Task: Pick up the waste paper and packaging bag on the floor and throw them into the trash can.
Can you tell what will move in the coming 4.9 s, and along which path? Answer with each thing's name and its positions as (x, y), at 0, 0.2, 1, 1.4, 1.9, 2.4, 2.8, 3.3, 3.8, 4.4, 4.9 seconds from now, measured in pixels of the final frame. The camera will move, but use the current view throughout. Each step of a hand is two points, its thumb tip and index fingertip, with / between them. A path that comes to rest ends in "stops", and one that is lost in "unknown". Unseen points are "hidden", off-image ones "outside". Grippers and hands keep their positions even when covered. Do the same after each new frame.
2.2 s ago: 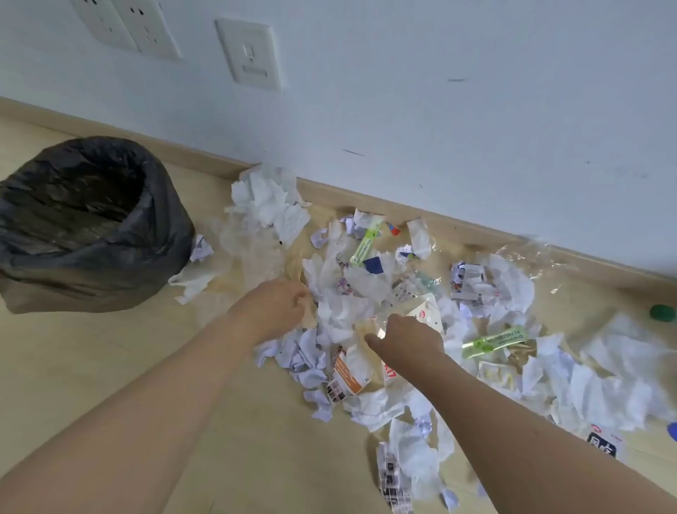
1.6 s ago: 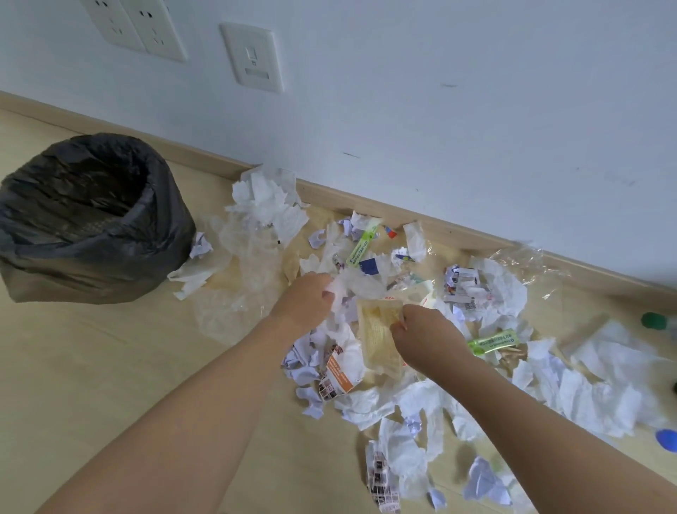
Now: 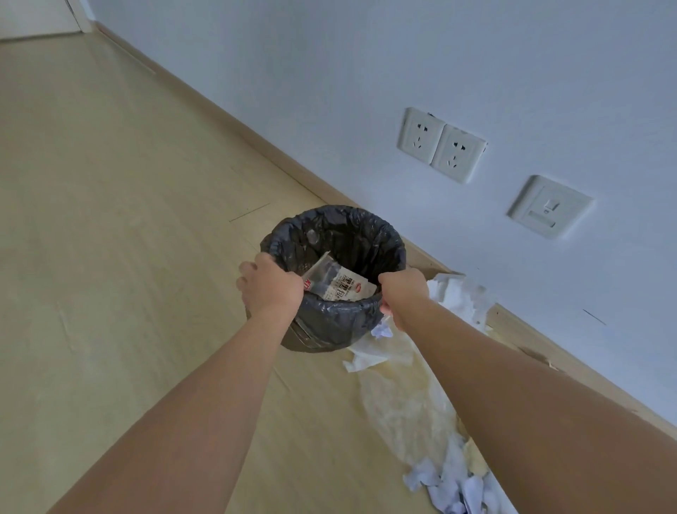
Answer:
trash can with black liner: (330, 276) (332, 276) (283, 441) stops
large clear plastic bag: (407, 413) (407, 413) (407, 413) (407, 413) (448, 478) (479, 439) (337, 408) (298, 410) (292, 431) stops
crumpled brown paper: (475, 458) (475, 458) (475, 458) (475, 458) (466, 421) (541, 425) (477, 421) (346, 388) (335, 495) (355, 436) (355, 436)
left hand: (283, 277)/(269, 262) (297, 287)/(286, 288) outside/(227, 475) (474, 512)/(478, 496) (421, 465)/(417, 439) (445, 432)/(460, 446) (304, 412)/(314, 386) (292, 462)/(295, 458) (361, 418)/(359, 409) outside/(481, 503) outside/(465, 512)
right hand: (378, 281)/(381, 282) (379, 297)/(385, 294) outside/(498, 509) outside (490, 449)/(485, 443) (574, 460)/(565, 461) (509, 436)/(498, 427) (323, 466)/(322, 456) (497, 478)/(469, 470) outside outside

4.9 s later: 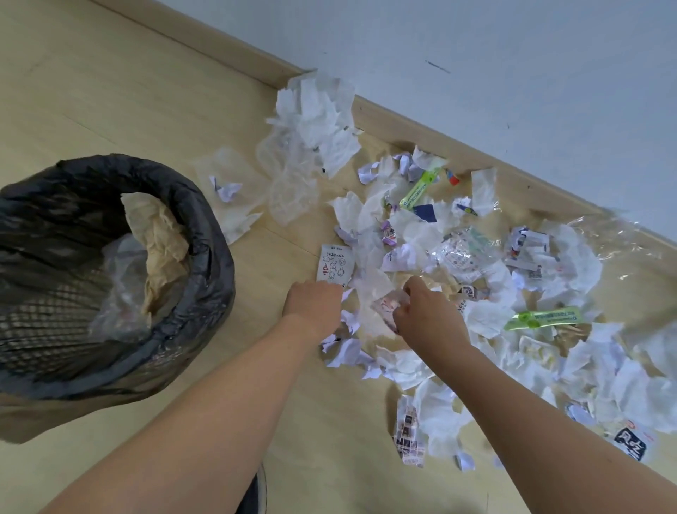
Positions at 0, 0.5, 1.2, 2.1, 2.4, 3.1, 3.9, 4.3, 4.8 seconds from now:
orange and white wrapper: (389, 307) (389, 254) (146, 303) stops
pale lilac paper scrap: (341, 300) (320, 233) (99, 284) (99, 284) (99, 284) (99, 284) hidden hidden hidden
white printed sachet: (335, 265) (335, 265) (335, 265) (335, 265) (335, 265) (323, 256) (55, 232) (60, 261) (67, 292)
thin white tissue piece: hidden (364, 306) (364, 306) (364, 306) (364, 306) (380, 276) (85, 221) (121, 312) (121, 312)
left hand: (336, 300)/(333, 296) (308, 247)/(321, 252) (7, 253)/(16, 235) (304, 302)/(314, 293) (324, 288)/(322, 272) (305, 261)/(308, 263) outside outside (287, 274)/(309, 260)
right hand: (409, 305)/(410, 298) (415, 242)/(412, 253) (92, 209)/(98, 217) (378, 316)/(376, 298) (356, 298)/(373, 303) (389, 272)/(392, 288) (64, 208)/(48, 237) (140, 240)/(151, 262) (368, 315)/(367, 303)

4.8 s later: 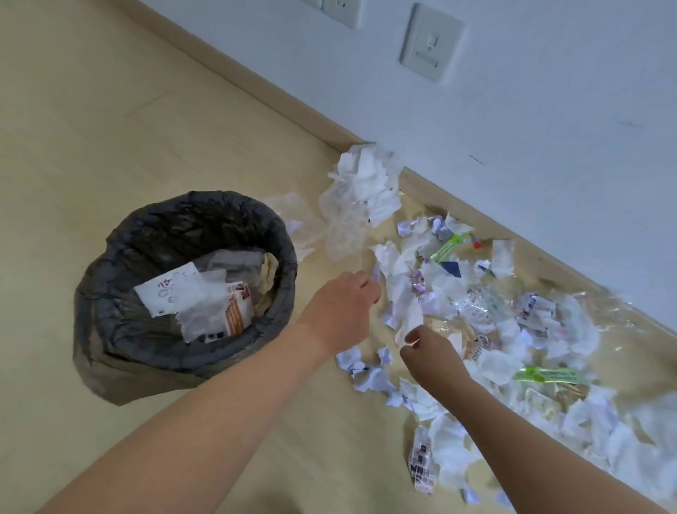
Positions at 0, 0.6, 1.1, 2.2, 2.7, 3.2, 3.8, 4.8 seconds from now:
small lilac paper scrap: (348, 358) (328, 351) (352, 306) (229, 292) (229, 292) (229, 292) (229, 292) hidden
small crumpled paper scrap: (384, 356) (383, 360) (418, 308) hidden hidden hidden hidden hidden
crumpled paper scrap with black print: (360, 373) (360, 373) (360, 373) (360, 373) (355, 364) (328, 342) (324, 288) (206, 335)
folded lilac paper scrap: (377, 382) (377, 382) (377, 382) (377, 382) (377, 382) (351, 395) (389, 283) (228, 272)
left hand: (354, 305)/(371, 297) (318, 349)/(327, 342) (350, 307)/(348, 316) (316, 291)/(327, 285) (349, 367)/(350, 351) (324, 343)/(320, 346) (331, 290)/(327, 302) (389, 329)/(396, 314)
right hand: (409, 349)/(407, 340) (398, 352)/(396, 359) (418, 312)/(409, 316) (370, 346)/(366, 327) (390, 385)/(382, 366) (373, 416)/(358, 387) (405, 287)/(400, 303) (453, 370)/(445, 356)

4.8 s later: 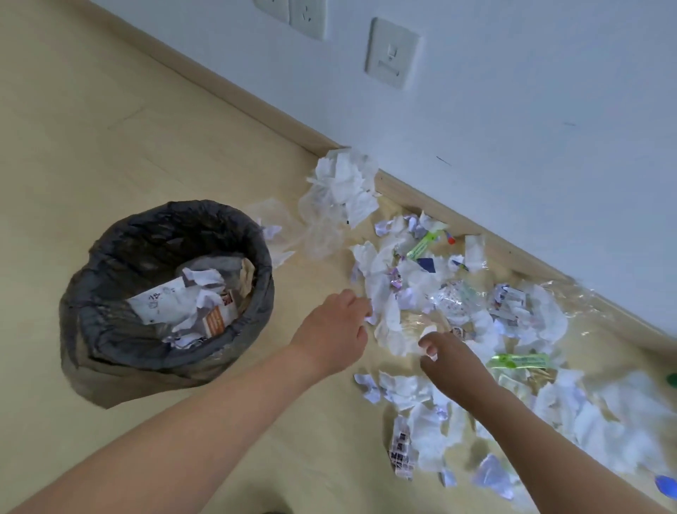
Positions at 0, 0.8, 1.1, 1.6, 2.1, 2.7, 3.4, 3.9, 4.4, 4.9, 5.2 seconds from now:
lilac paper bit: (368, 389) (379, 389) (361, 373) (336, 333) (154, 238) hidden hidden hidden hidden hidden hidden
torn white tissue: (402, 389) (395, 380) (395, 356) (370, 329) (263, 249) (232, 264) (203, 279) stops
crumpled clear plastic film: (322, 223) (322, 223) (322, 223) (322, 223) (322, 223) (322, 223) (322, 223) (336, 227) (342, 205) (249, 221) (190, 221)
white tissue sheet: hidden (370, 258) (370, 258) (370, 258) (370, 258) (370, 258) (370, 258) (369, 259) (374, 258) (397, 240) (396, 199)
left hand: (361, 321)/(368, 307) (371, 372)/(366, 369) (350, 356)/(353, 354) (319, 316)/(330, 318) (145, 219)/(164, 217) (132, 246)/(146, 226) (331, 274)/(339, 256) (329, 255)/(330, 236) (317, 218)/(323, 210) (202, 215)/(206, 201) (119, 210)/(132, 212)
right hand: (425, 357)/(418, 344) (402, 370)/(401, 369) (406, 353)/(404, 351) (383, 326)/(375, 326) (281, 246)/(271, 229) (261, 243)/(244, 239) (376, 311)/(386, 298) (365, 266)/(379, 269) (385, 245)/(383, 255) (409, 211)/(415, 224) (419, 160)/(418, 180)

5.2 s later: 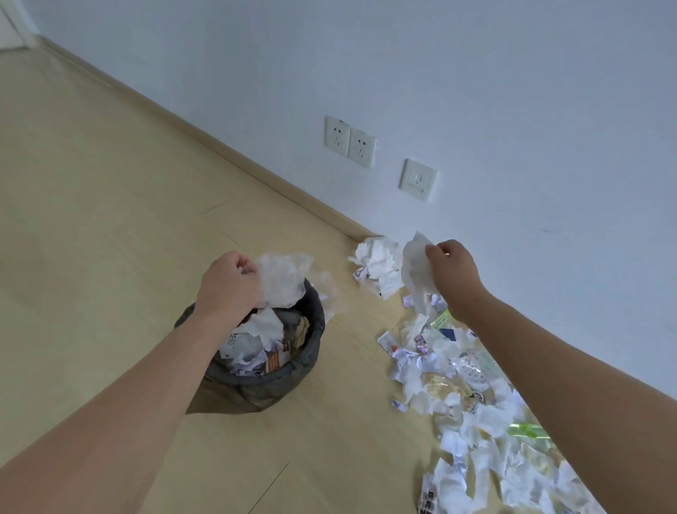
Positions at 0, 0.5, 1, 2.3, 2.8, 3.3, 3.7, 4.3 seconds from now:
crumpled clear plastic film: (280, 279) (228, 314) (235, 317) (248, 351) stops
white tissue sheet: (418, 270) (271, 283) (261, 319) (282, 324) (282, 324) (282, 324) hidden hidden
small translucent plastic bag: hidden hidden hidden (340, 314) (373, 309) (250, 262) (251, 327) (263, 325)
small gray sachet: (388, 342) (388, 342) (388, 342) (383, 337) (408, 327) (323, 277) hidden hidden
left hand: (249, 268)/(255, 270) (197, 288)/(213, 276) (241, 354)/(242, 339) (341, 339)/(338, 332) (365, 317)/(367, 325) (234, 263)/(242, 249) (245, 361)/(245, 357) (357, 339)/(358, 332)
right hand: (432, 246)/(432, 259) (288, 253)/(287, 266) (277, 322)/(280, 324) (387, 336)/(393, 334) (413, 327)/(412, 334) (328, 270)/(321, 266) (309, 289)/(301, 283) (363, 372)/(355, 371)

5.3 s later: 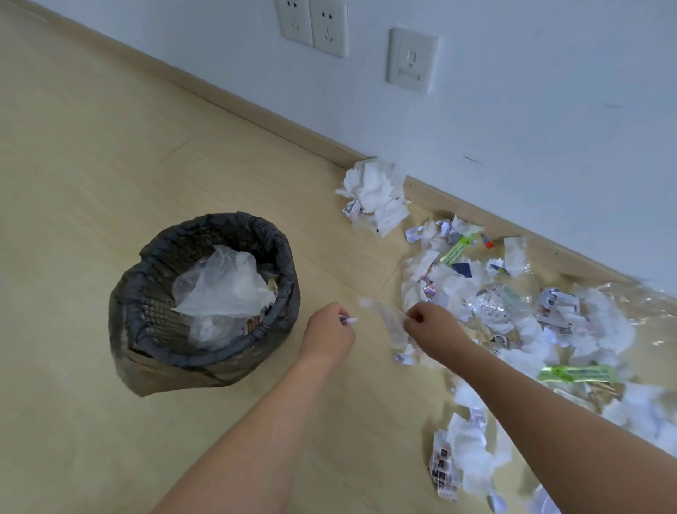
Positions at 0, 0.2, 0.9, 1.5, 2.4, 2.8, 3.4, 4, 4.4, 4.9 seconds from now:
twisted lilac paper scrap: (347, 320) (323, 289) (169, 268) (194, 269) (222, 271) (222, 271) (222, 271) (222, 271) hidden hidden
ragged white tissue piece: (389, 320) (407, 308) (244, 279) (252, 280) (252, 280) (252, 280) (252, 280) (252, 280) (252, 280) hidden
small clear wrapper scrap: hidden hidden hidden hidden (371, 219) (370, 235) (367, 259) (187, 221) (197, 257) hidden
crumpled lilac paper piece: (415, 233) (415, 233) (415, 233) (415, 233) (415, 233) (412, 235) (428, 235) (285, 235) (211, 293) hidden
left hand: (342, 322)/(347, 325) (320, 292)/(328, 297) (157, 269)/(154, 269) (180, 265)/(177, 251) (359, 232)/(368, 210) (363, 241)/(362, 238) (361, 262)/(364, 272) (170, 214)/(170, 229) (164, 262)/(165, 260) (328, 199)/(337, 192)
right hand: (413, 322)/(409, 329) (417, 303)/(416, 307) (233, 266)/(246, 272) (270, 236)/(275, 250) (421, 228)/(417, 221) (417, 229)/(420, 238) (431, 238)/(424, 245) (296, 238)/(281, 254) (227, 269)/(232, 260) (407, 230)/(400, 216)

